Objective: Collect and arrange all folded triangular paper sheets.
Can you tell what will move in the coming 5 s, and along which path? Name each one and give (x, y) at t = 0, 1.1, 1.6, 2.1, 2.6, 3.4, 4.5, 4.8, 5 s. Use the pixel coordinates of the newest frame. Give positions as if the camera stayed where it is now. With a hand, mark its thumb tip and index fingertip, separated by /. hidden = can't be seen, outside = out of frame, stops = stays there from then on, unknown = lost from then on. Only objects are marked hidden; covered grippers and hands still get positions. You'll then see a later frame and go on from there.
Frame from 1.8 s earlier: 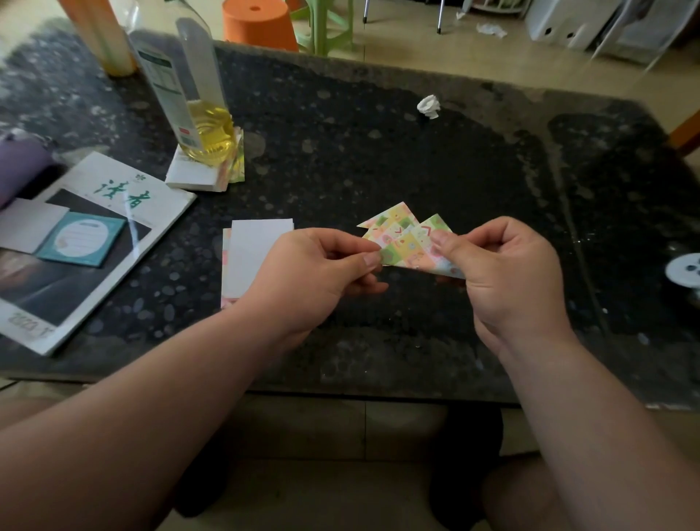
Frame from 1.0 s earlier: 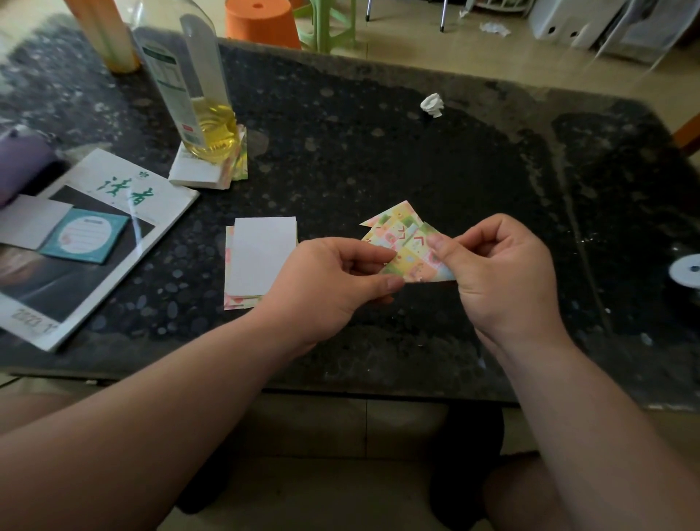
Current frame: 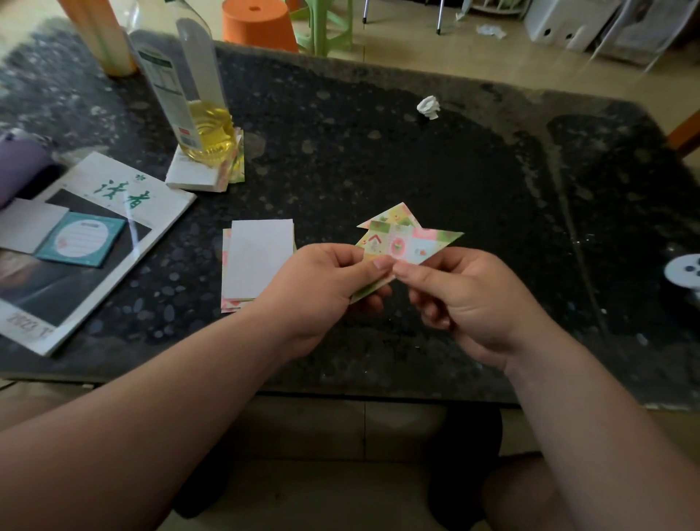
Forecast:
folded patterned paper triangle: (399, 250) (381, 244) (423, 242) (408, 260) (400, 243) (392, 314) (438, 295) (392, 316) (383, 296)
left hand: (386, 260)/(387, 279) (382, 271)/(383, 286) (401, 270)/(377, 307) (383, 259)/(346, 301) (352, 226)/(366, 275) (403, 280)/(400, 309) (366, 217)/(338, 270) (409, 286)/(393, 312) (390, 259)/(393, 290)
right hand: (392, 268)/(394, 275) (470, 206)/(463, 247) (412, 252)/(425, 278) (428, 255)/(445, 278) (418, 253)/(409, 248) (405, 264)/(399, 275) (436, 243)/(435, 262) (394, 257)/(382, 280) (400, 263)/(390, 284)

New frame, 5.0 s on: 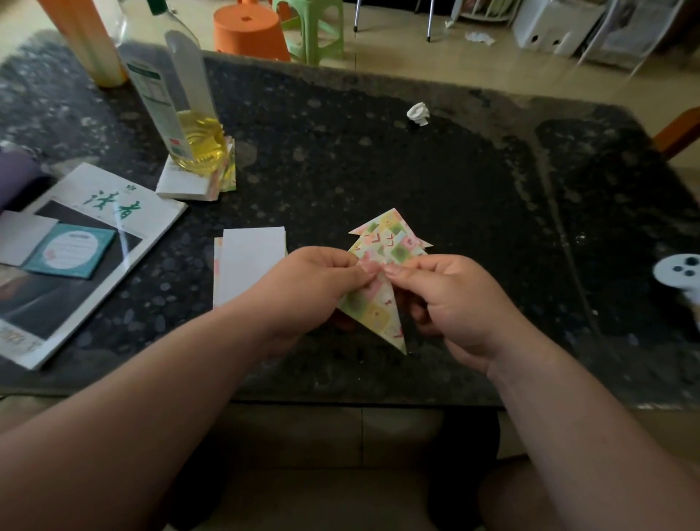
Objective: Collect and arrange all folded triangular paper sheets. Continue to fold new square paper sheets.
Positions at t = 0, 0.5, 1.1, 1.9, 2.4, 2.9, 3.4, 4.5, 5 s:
folded patterned paper triangle: (374, 303) (355, 288) (368, 337) (349, 281) (389, 255) stops
patterned paper sheet with white back: (252, 263) (252, 263) (252, 263) (252, 263) (255, 262) (244, 265) (240, 264) (223, 197) (325, 248)
pastel checkered paper sheet: hidden hidden hidden hidden hidden hidden hidden (216, 164) (319, 191)
left hand: (380, 266)/(383, 296) (364, 245)/(361, 273) (392, 329)/(386, 321) (339, 271)/(338, 255) (278, 296)/(255, 260) (277, 307)/(243, 256) (279, 308)/(253, 266) (213, 208)/(214, 217) (297, 275)/(272, 280)
right hand: (390, 269)/(380, 290) (370, 286)/(371, 307) (397, 276)/(398, 292) (395, 274)/(395, 281) (375, 281)/(389, 292) (292, 278)/(282, 270) (283, 267)/(275, 268) (302, 253)/(297, 251) (365, 247)/(360, 243)

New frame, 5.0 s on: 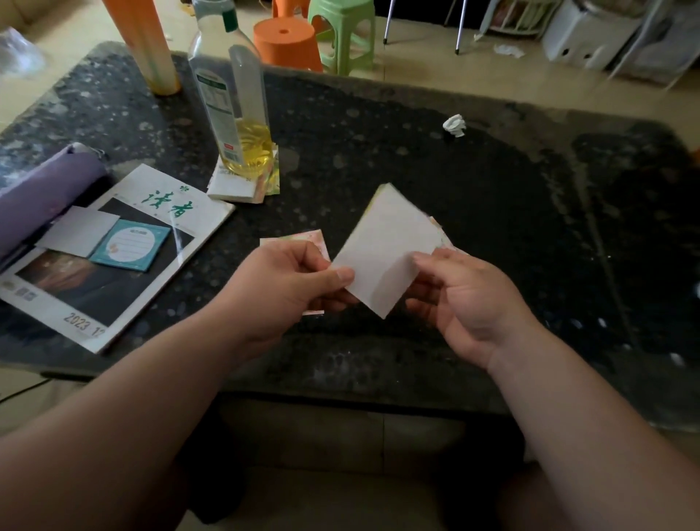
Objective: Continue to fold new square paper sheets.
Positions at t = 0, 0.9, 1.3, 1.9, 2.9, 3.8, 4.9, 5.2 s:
patterned paper sheet with white back: (387, 251) (393, 316) (391, 319) (423, 270) (405, 331) (398, 322) (370, 324) (371, 322)
pastel checkered paper sheet: (375, 197) (378, 245) (365, 257) (309, 263) (280, 277) stops
left hand: (352, 277)/(329, 280) (374, 255)/(392, 269) (368, 260)/(374, 281) (288, 236)/(289, 239) (390, 332)/(381, 311) (374, 341)/(375, 346) (408, 425)/(393, 340) (412, 422)/(402, 337)
right hand: (413, 252)/(407, 248) (417, 293)/(403, 275) (418, 288)/(414, 291) (448, 272)/(442, 264) (431, 302)/(438, 273) (392, 347)/(391, 352) (374, 314)/(383, 323) (375, 312)/(384, 321)

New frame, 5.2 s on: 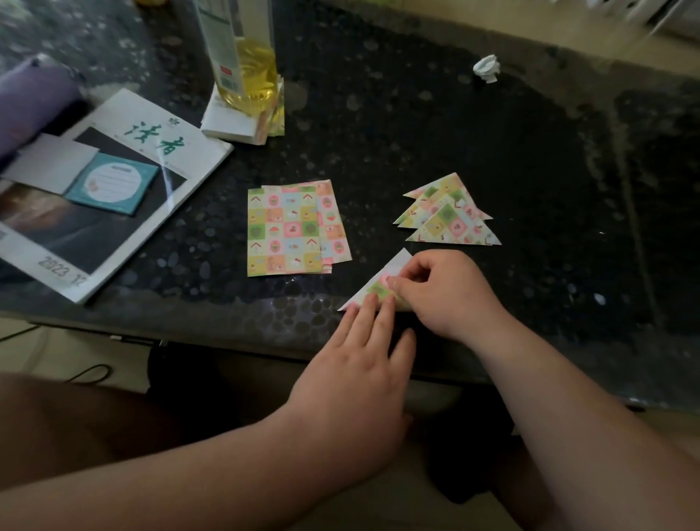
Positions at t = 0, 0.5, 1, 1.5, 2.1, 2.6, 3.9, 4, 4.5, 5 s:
left hand: (423, 393)/(419, 304) (423, 390)/(417, 304) (422, 394)/(420, 309) (424, 395)/(423, 312) (427, 399)/(423, 319) (435, 402)/(431, 318) (438, 431)/(429, 331) (438, 426)/(429, 328) (426, 400)/(403, 308) (434, 391)/(404, 295)
right hand: (388, 275)/(398, 285) (396, 274)/(401, 286) (393, 271)/(398, 282) (393, 271)/(399, 281) (392, 271)/(398, 282) (394, 272)/(399, 282) (399, 268)/(399, 278) (401, 266)/(402, 280) (399, 269)/(401, 282) (403, 277)/(408, 289)

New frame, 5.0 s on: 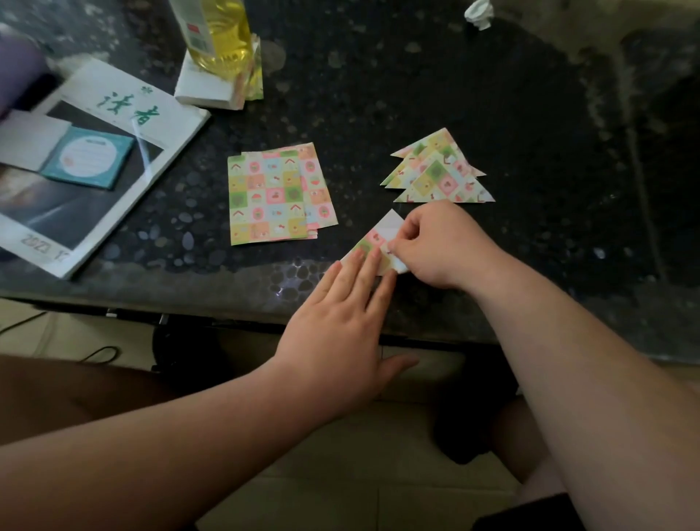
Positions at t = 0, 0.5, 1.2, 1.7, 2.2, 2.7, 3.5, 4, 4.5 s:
patterned paper sheet with white back: (382, 247) (380, 248) (380, 246) (391, 249) (393, 248) (391, 251) (385, 249) (414, 271) (402, 262)
left hand: (422, 348)/(391, 255) (418, 357)/(392, 265) (427, 346)/(396, 250) (436, 376)/(422, 255) (427, 375)/(389, 246) (378, 364)/(365, 255) (351, 341)/(329, 256) (387, 278)/(399, 277) (374, 273)/(387, 267)
right hand: (391, 238)/(396, 250) (386, 240)/(394, 250) (385, 240)/(395, 249) (412, 259)/(436, 271) (410, 263)/(430, 274) (439, 272)/(453, 282) (385, 253)/(425, 223) (428, 272)/(442, 254) (420, 323)/(413, 277)

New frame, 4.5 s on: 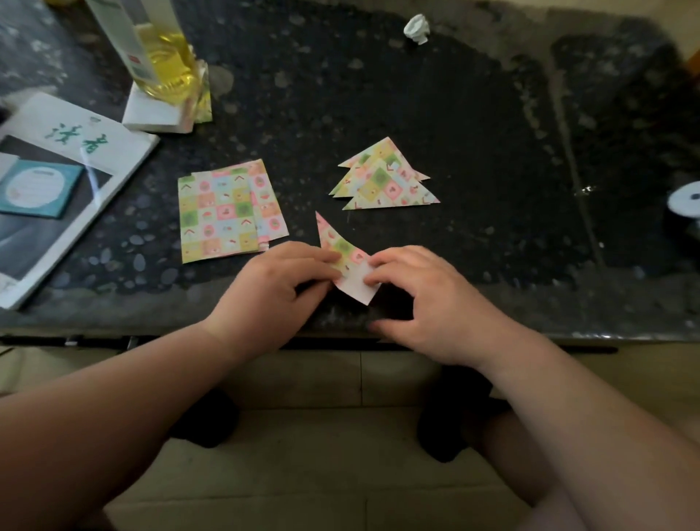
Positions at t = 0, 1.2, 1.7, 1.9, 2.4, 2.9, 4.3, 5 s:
patterned paper sheet with white back: (350, 266) (336, 269) (348, 284) (347, 284) (348, 286) (348, 272) (338, 273) (338, 272)
left hand: (324, 279)/(335, 272) (338, 308)/(340, 269) (327, 303)/(366, 246) (311, 337)/(366, 277) (322, 339)/(344, 306) (346, 305)/(350, 303) (309, 335)/(335, 304) (326, 309)/(336, 290)
right hand: (370, 324)/(362, 280) (346, 334)/(333, 263) (372, 282)/(357, 238) (381, 283)/(358, 251) (352, 340)/(339, 285) (353, 317)/(352, 288) (363, 311)/(359, 308) (365, 315)/(355, 302)

